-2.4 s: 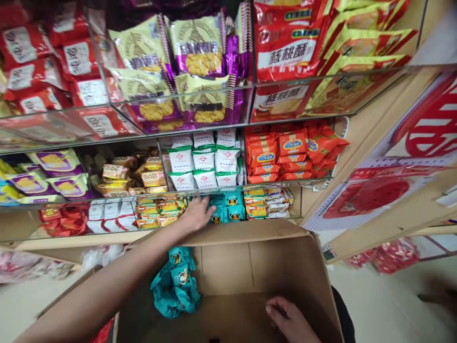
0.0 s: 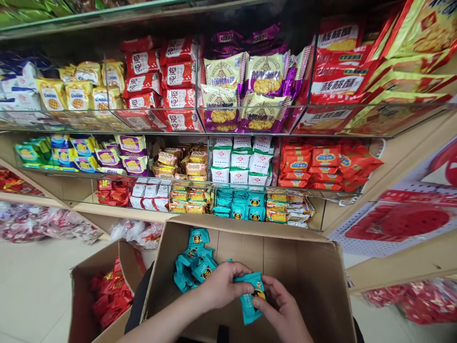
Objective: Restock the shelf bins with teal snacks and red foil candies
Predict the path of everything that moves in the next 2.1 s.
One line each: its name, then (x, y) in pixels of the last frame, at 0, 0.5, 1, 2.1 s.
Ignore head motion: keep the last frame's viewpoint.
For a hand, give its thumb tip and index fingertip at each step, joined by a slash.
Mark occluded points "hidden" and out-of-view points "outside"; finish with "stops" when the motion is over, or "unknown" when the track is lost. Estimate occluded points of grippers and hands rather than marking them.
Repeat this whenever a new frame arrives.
teal snack packet: (251, 295) (232, 205) (230, 198) hidden
left hand: (256, 290)/(256, 280) (231, 207)/(227, 203) (229, 196)/(227, 196) unknown
right hand: (259, 298)/(257, 280) (279, 297)/(277, 296) (276, 303)/(273, 306) (277, 302)/(275, 307)

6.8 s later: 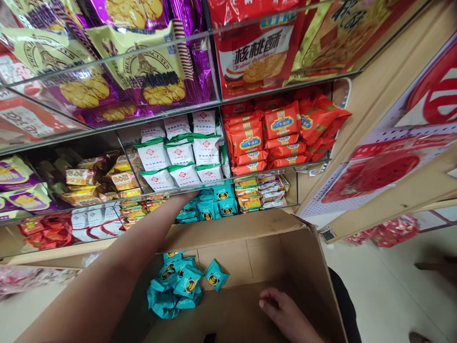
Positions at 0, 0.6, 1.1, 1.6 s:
teal snack packet: (216, 276) (216, 276) (214, 288) (217, 308)
right hand: (262, 303)/(260, 304) (262, 303)/(261, 305) (261, 305)/(264, 311) (229, 284)/(231, 291)

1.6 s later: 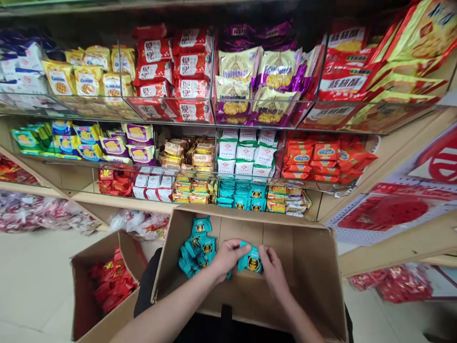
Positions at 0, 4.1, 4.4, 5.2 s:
teal snack packet: (228, 273) (228, 273) (227, 267) (257, 259)
left hand: (254, 247)/(254, 251) (238, 280)/(250, 267) (227, 265)/(232, 259) (255, 257)/(253, 256)

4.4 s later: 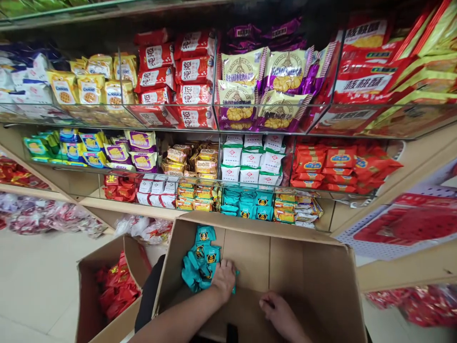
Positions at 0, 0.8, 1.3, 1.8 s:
teal snack packet: (232, 280) (266, 277) (251, 264) (238, 199)
left hand: (232, 276)/(238, 269) (263, 273)/(260, 270) (254, 264)/(251, 261) (240, 200)/(235, 195)
right hand: (262, 300)/(263, 308) (275, 271)/(274, 274) (262, 290)/(263, 299) (261, 294)/(263, 302)

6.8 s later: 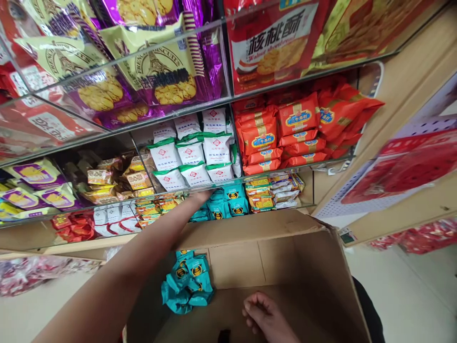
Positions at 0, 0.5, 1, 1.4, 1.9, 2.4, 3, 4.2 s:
teal snack packet: hidden hidden hidden hidden hidden (229, 312) (242, 297) (198, 262)
right hand: (243, 300)/(246, 312) (243, 302)/(247, 312) (243, 304)/(249, 312) (243, 312)/(249, 317) (243, 312)/(252, 316) (237, 309)/(236, 299) (250, 311)/(253, 301) (242, 325)/(243, 321)

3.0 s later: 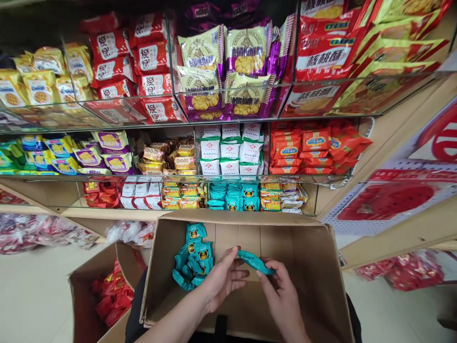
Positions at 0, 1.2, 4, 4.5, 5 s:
teal snack packet: (253, 261) (231, 220) hidden hidden hidden
left hand: (238, 248)/(244, 247) (233, 229)/(227, 224) unknown
right hand: (259, 271)/(261, 266) (254, 275)/(253, 277) (260, 268)/(258, 279) stops

